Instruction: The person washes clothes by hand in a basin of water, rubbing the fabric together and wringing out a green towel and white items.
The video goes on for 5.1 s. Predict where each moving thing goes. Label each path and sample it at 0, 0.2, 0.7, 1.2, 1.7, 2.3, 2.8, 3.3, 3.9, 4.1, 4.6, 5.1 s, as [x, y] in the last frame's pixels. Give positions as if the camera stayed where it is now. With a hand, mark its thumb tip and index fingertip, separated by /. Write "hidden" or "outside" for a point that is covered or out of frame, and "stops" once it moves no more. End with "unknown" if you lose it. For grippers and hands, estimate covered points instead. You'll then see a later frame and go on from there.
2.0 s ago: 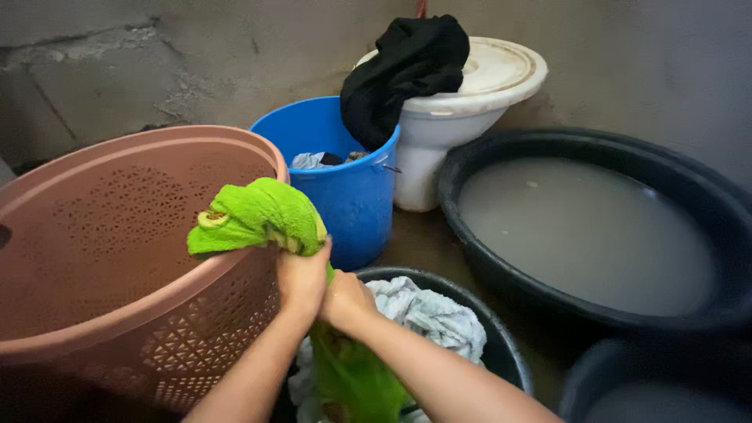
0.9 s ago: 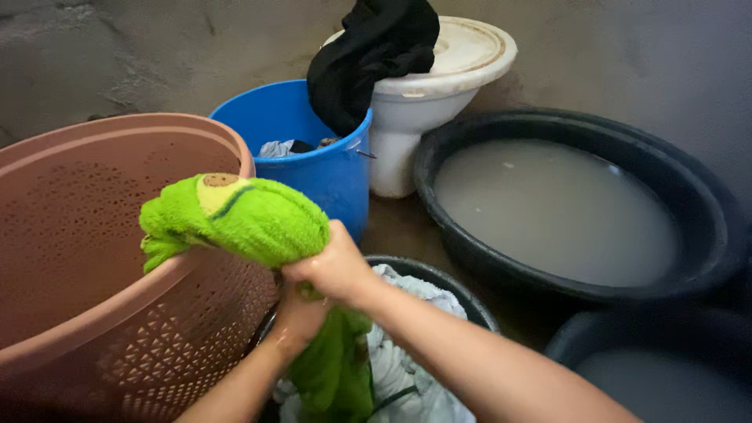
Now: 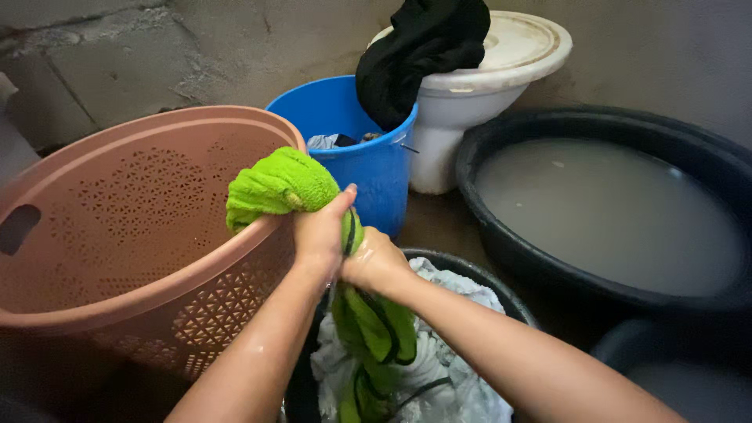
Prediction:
green patterned towel: [341, 241] [340, 239] [347, 220] [341, 212] [336, 206] [390, 205] [383, 216] [376, 204] [331, 212] [327, 217] [340, 214] [326, 215]
left hand: [352, 188]/[345, 199] [341, 189]/[327, 196] [348, 292]/[340, 235] [393, 280]/[399, 266] [385, 241]/[376, 238] [385, 157]/[391, 162] [359, 181]/[383, 188] [350, 185]/[409, 182] [367, 210]/[377, 203] [352, 212]/[377, 213] [359, 210]/[380, 210] [359, 215]/[378, 226]
right hand: [331, 266]/[346, 258] [335, 257]/[340, 242] [341, 239]/[332, 228] [336, 226]/[341, 205] [332, 219]/[349, 193] [376, 345]/[385, 316] [505, 210]/[462, 209] [497, 193]/[466, 184] [466, 225]/[431, 260] [432, 212]/[367, 229] [424, 202]/[425, 202] [346, 340]/[352, 322]

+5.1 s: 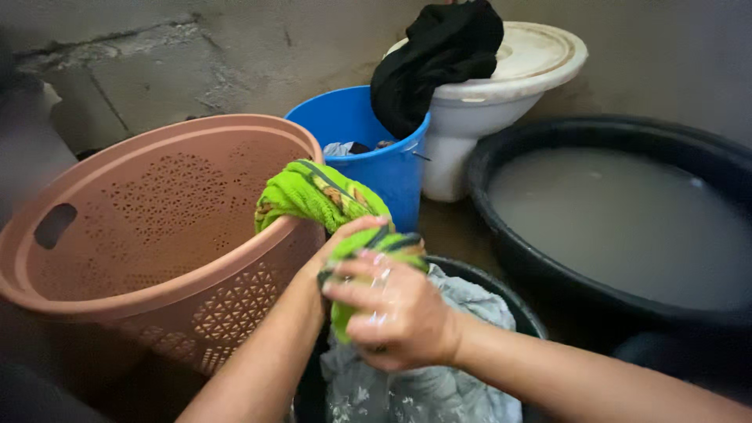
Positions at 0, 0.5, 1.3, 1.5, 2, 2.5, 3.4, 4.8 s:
green patterned towel: [341, 217] [338, 220] [321, 209] [284, 224] [246, 322] stops
white towel: [435, 374] [435, 374] [435, 374] [435, 374] [402, 346] [410, 345] [428, 336] [414, 361]
left hand: [374, 218]/[392, 230] [380, 241]/[377, 244] [360, 234]/[337, 218] [300, 181]/[291, 160] [210, 177]/[187, 209] [394, 302]/[399, 284] [347, 342]/[362, 331] [338, 390]/[348, 360]
right hand: [359, 338]/[366, 320] [362, 356]/[341, 337] [315, 344]/[292, 340] [375, 316]/[340, 314] [437, 331]/[408, 311] [432, 345]/[423, 296] [370, 383]/[368, 357] [414, 279]/[410, 286]

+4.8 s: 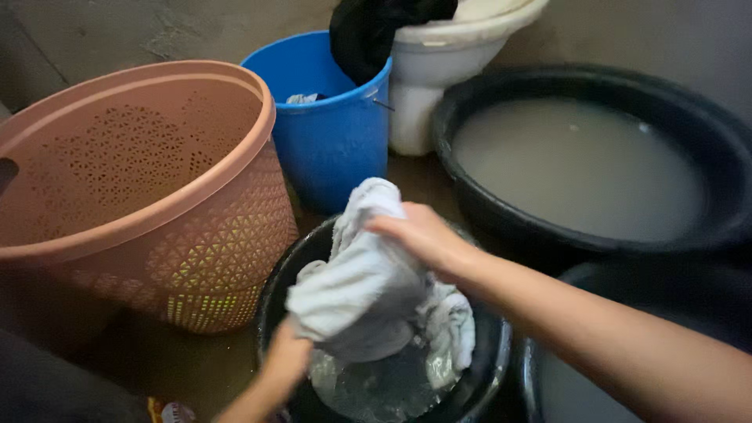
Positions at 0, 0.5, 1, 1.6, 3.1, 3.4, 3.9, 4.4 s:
white towel: [374, 288] [368, 303] [378, 314] [381, 299] [383, 328] [391, 329] [385, 318] [370, 301]
left hand: [314, 332]/[322, 306] [255, 325]/[261, 307] [366, 404]/[380, 336] [363, 360]/[369, 344] [372, 315]/[362, 325] [378, 372]/[387, 368] [327, 294]/[342, 301] [268, 262]/[247, 252]
right hand: [374, 218]/[373, 227] [412, 320]/[440, 303] [413, 418]/[374, 379] [401, 353]/[394, 348] [387, 323]/[396, 330] [372, 335]/[381, 304] [327, 332]/[318, 304] [339, 262]/[338, 224]

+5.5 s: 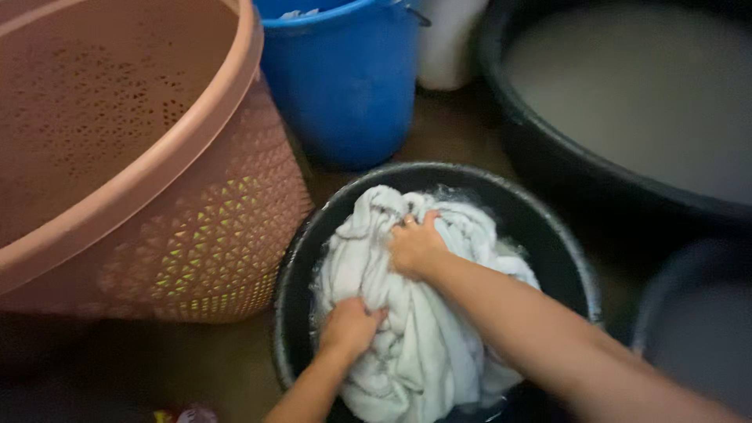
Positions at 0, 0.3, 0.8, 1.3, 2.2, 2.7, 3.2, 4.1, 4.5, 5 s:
white towel: [411, 305] [417, 305] [421, 321] [409, 329] [410, 318] [411, 307] [411, 309] [420, 314] [446, 298] [427, 294]
left hand: [388, 315]/[366, 319] [359, 281]/[350, 273] [316, 255]/[316, 245] [307, 224]/[261, 186] [378, 320]/[382, 246] [376, 294]/[378, 244] [387, 306]/[377, 284] [436, 262]/[457, 221] [452, 266]/[457, 239] [517, 320]/[482, 295]
right hand: [393, 268]/[400, 251] [390, 264]/[390, 239] [387, 270]/[369, 252] [379, 260]/[398, 250] [381, 318]/[387, 251] [412, 285]/[402, 257] [437, 260]/[434, 221] [493, 255]/[480, 260] [573, 184]/[541, 175] [522, 141]/[505, 157]

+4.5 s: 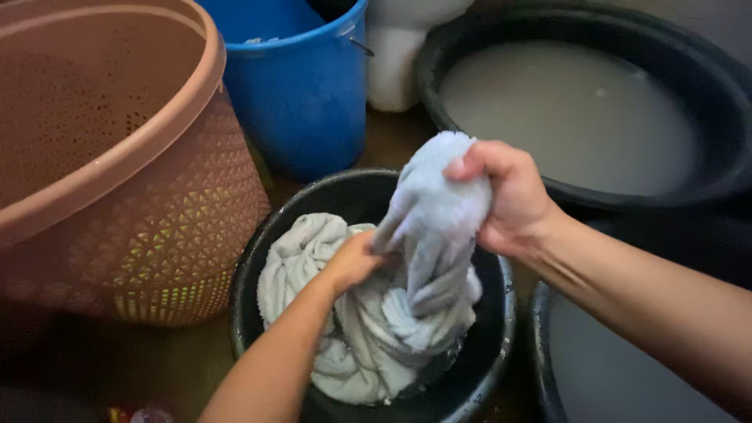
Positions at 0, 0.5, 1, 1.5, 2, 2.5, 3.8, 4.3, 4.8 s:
white towel: [388, 282] [378, 287] [363, 291] [352, 290] [377, 272] [368, 286] [383, 288] [380, 297] [365, 291]
left hand: [400, 263]/[404, 240] [455, 305]/[429, 290] [417, 276]/[392, 278] [267, 224]/[308, 181] [303, 228]/[333, 196] [428, 316]/[424, 273] [310, 225]/[308, 221] [362, 353]/[354, 264] [411, 318]/[380, 250]
right hand: [458, 173]/[438, 168] [449, 153]/[437, 167] [396, 217]/[396, 219] [414, 281]/[408, 275] [440, 150]/[438, 155] [425, 245]/[421, 224] [418, 184]/[406, 184] [422, 314]/[400, 239] [399, 262]/[397, 241]

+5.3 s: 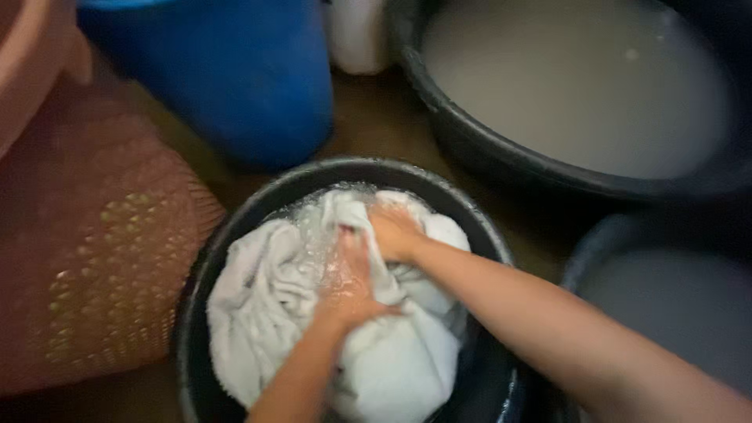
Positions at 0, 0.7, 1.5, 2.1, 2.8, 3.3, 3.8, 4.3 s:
white towel: [341, 305] [340, 313] [353, 304] [349, 305] [341, 284] [349, 274] [353, 297] [356, 321]
left hand: [382, 296]/[367, 241] [339, 272]/[334, 231] [336, 307]/[324, 268] [325, 318]/[310, 268] [348, 355]/[358, 329] [348, 372]/[364, 352] [249, 327]/[267, 298] [309, 256]/[260, 154]
right hand: [368, 256]/[357, 223] [369, 274]/[360, 245] [344, 304]/[351, 245] [362, 302]/[348, 276] [391, 341]/[358, 336] [381, 320]/[353, 314] [393, 332]/[345, 296] [376, 192]/[343, 177]

